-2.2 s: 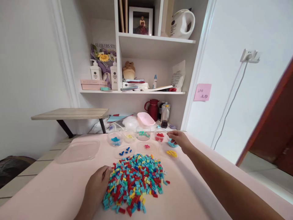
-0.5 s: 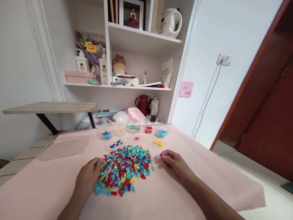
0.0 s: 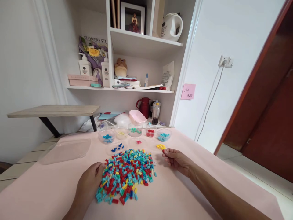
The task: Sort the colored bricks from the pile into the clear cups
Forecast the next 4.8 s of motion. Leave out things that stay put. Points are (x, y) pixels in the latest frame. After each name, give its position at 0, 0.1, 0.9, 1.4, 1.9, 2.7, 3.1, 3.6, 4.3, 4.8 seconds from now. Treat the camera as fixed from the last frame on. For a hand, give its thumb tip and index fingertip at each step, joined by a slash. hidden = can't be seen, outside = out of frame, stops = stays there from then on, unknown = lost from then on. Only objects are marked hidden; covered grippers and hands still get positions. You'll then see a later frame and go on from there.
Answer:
red brick: (161, 144) (161, 142) (152, 130) hidden hidden hidden hidden hidden hidden hidden
left hand: (104, 164)/(106, 171) (104, 164)/(105, 172) (105, 164)/(107, 171) (102, 163)/(104, 166) (99, 162)/(103, 165) (102, 163)/(105, 164) (103, 163)/(106, 165) (104, 162)/(107, 164) (104, 161)/(106, 162) (105, 160)/(106, 161)

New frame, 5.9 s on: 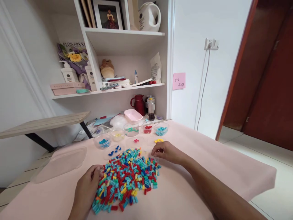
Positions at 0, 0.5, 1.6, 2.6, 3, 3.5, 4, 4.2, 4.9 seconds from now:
green brick: hidden hidden hidden hidden hidden hidden (149, 153) (151, 149) (133, 124)
left hand: (100, 168)/(103, 169) (101, 168)/(103, 169) (101, 168)/(103, 169) (101, 168)/(104, 169) (102, 168)/(104, 169) (102, 167)/(105, 169) (101, 168)/(105, 170) (101, 169)/(104, 171) (99, 170)/(104, 175)
right hand: (155, 155)/(152, 157) (156, 163)/(153, 162) (157, 166)/(154, 165) (154, 153)/(156, 154) (155, 155)/(155, 155) (154, 156)/(148, 157) (150, 154)/(149, 155) (152, 149)/(152, 151) (133, 122)/(134, 121)

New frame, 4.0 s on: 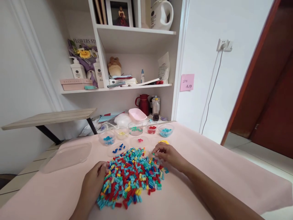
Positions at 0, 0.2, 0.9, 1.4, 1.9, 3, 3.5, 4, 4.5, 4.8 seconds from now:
green brick: (153, 153) (156, 149) (138, 123) hidden hidden hidden hidden hidden hidden hidden
green brick: hidden hidden hidden hidden hidden (151, 158) (151, 152) hidden hidden hidden
right hand: (155, 154)/(154, 155) (157, 150)/(156, 151) (138, 121)/(138, 120) (144, 136)/(143, 139) (155, 156)/(152, 158) (152, 159)/(150, 160) (151, 151)/(151, 152) (139, 121)/(139, 118) (151, 136)/(150, 141) (156, 148)/(154, 151)

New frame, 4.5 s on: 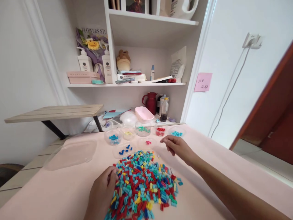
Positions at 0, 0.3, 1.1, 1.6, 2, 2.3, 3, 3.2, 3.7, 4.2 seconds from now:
pale yellow brick: hidden hidden hidden (165, 168) (164, 166) (153, 152) (126, 133) hidden hidden hidden
turquoise brick: (180, 183) (180, 183) (180, 183) (180, 183) (180, 183) (180, 183) (180, 183) (180, 183) (180, 183) (176, 176)
right hand: (164, 140)/(162, 145) (168, 153)/(166, 157) (167, 167)/(166, 166) (168, 171)/(166, 168) (165, 167)/(166, 168) (153, 152)/(154, 153) (128, 128)/(127, 129) (136, 131)/(135, 133) (183, 178)/(179, 174) (181, 180)/(176, 176)

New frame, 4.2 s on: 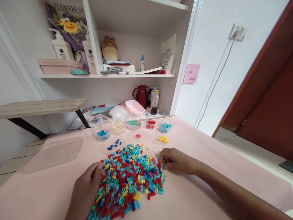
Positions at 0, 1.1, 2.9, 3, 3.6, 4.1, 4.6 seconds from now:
red brick: hidden (156, 162) (156, 162) (156, 162) (156, 162) (155, 160) (154, 156)
right hand: (168, 169)/(163, 166) (168, 119)/(168, 118) (157, 117)/(156, 114) (157, 116)/(157, 113) (161, 171)/(154, 161) (158, 164)/(154, 161) (156, 159)/(153, 158)

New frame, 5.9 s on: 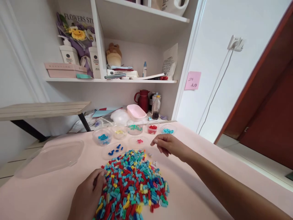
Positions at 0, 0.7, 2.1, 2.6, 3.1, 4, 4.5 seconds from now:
left hand: (104, 174)/(106, 176) (80, 175)/(83, 170) unknown
right hand: (154, 141)/(153, 147) (161, 161)/(158, 170) (159, 156)/(158, 166) (158, 151)/(157, 163) (159, 151)/(158, 163) (160, 162)/(153, 162) (160, 165)/(153, 166)

